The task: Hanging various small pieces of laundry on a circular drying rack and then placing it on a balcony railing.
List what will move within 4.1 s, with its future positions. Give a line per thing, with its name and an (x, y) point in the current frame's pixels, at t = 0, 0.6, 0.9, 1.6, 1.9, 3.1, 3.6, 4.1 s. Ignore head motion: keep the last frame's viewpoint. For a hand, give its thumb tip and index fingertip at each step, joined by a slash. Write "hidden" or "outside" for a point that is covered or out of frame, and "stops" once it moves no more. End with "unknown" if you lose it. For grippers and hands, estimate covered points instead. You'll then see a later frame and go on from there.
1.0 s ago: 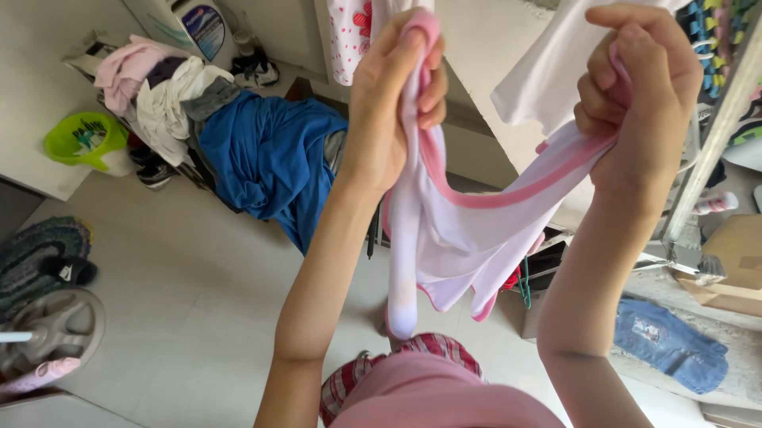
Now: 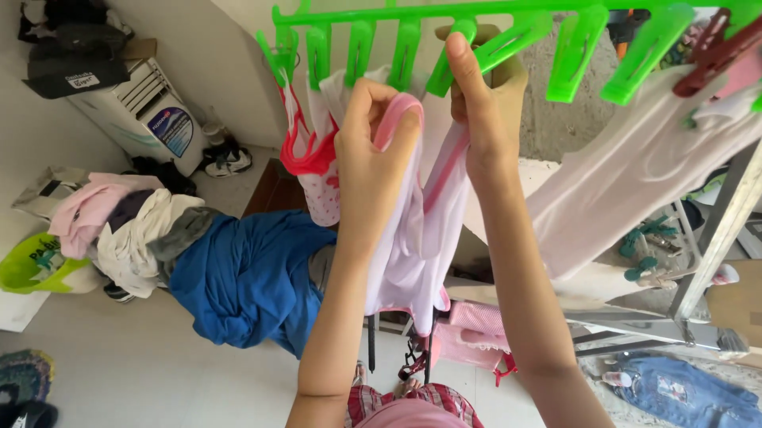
white garment with pink trim: (413, 232) (404, 201) (411, 192) (442, 198) (472, 216) (462, 236) (486, 217) (500, 191)
left hand: (413, 109)/(403, 110) (397, 96)/(405, 98) (407, 95)/(412, 98) (438, 120)/(423, 98) (559, 168)/(557, 144) (578, 110)/(577, 109) (561, 96)/(565, 91) (552, 87)/(575, 68)
right hand: (456, 39)/(446, 45) (479, 32)/(446, 43) (471, 31)/(441, 42) (524, 120)/(508, 96) (601, 144)/(604, 103) (727, 3)/outside (698, 11)/outside (676, 6)/(624, 7)

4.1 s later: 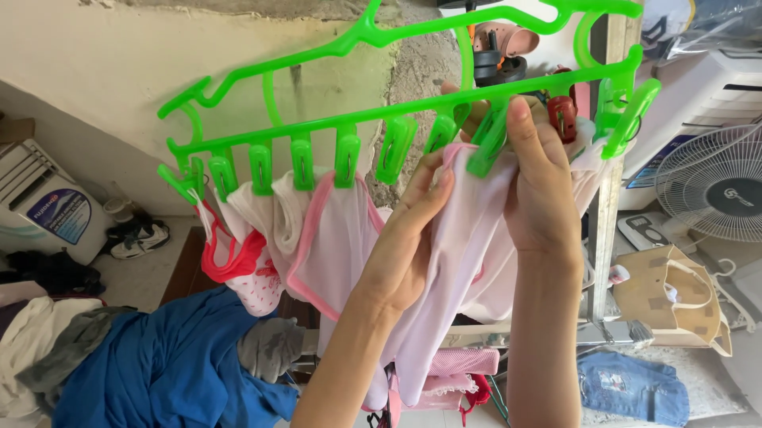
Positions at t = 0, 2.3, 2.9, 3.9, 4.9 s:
white garment with pink trim: (417, 273) hidden outside outside outside
green clip hanger with small laundry: (399, 105) hidden outside outside outside
left hand: (442, 175)/(460, 153) outside outside outside outside

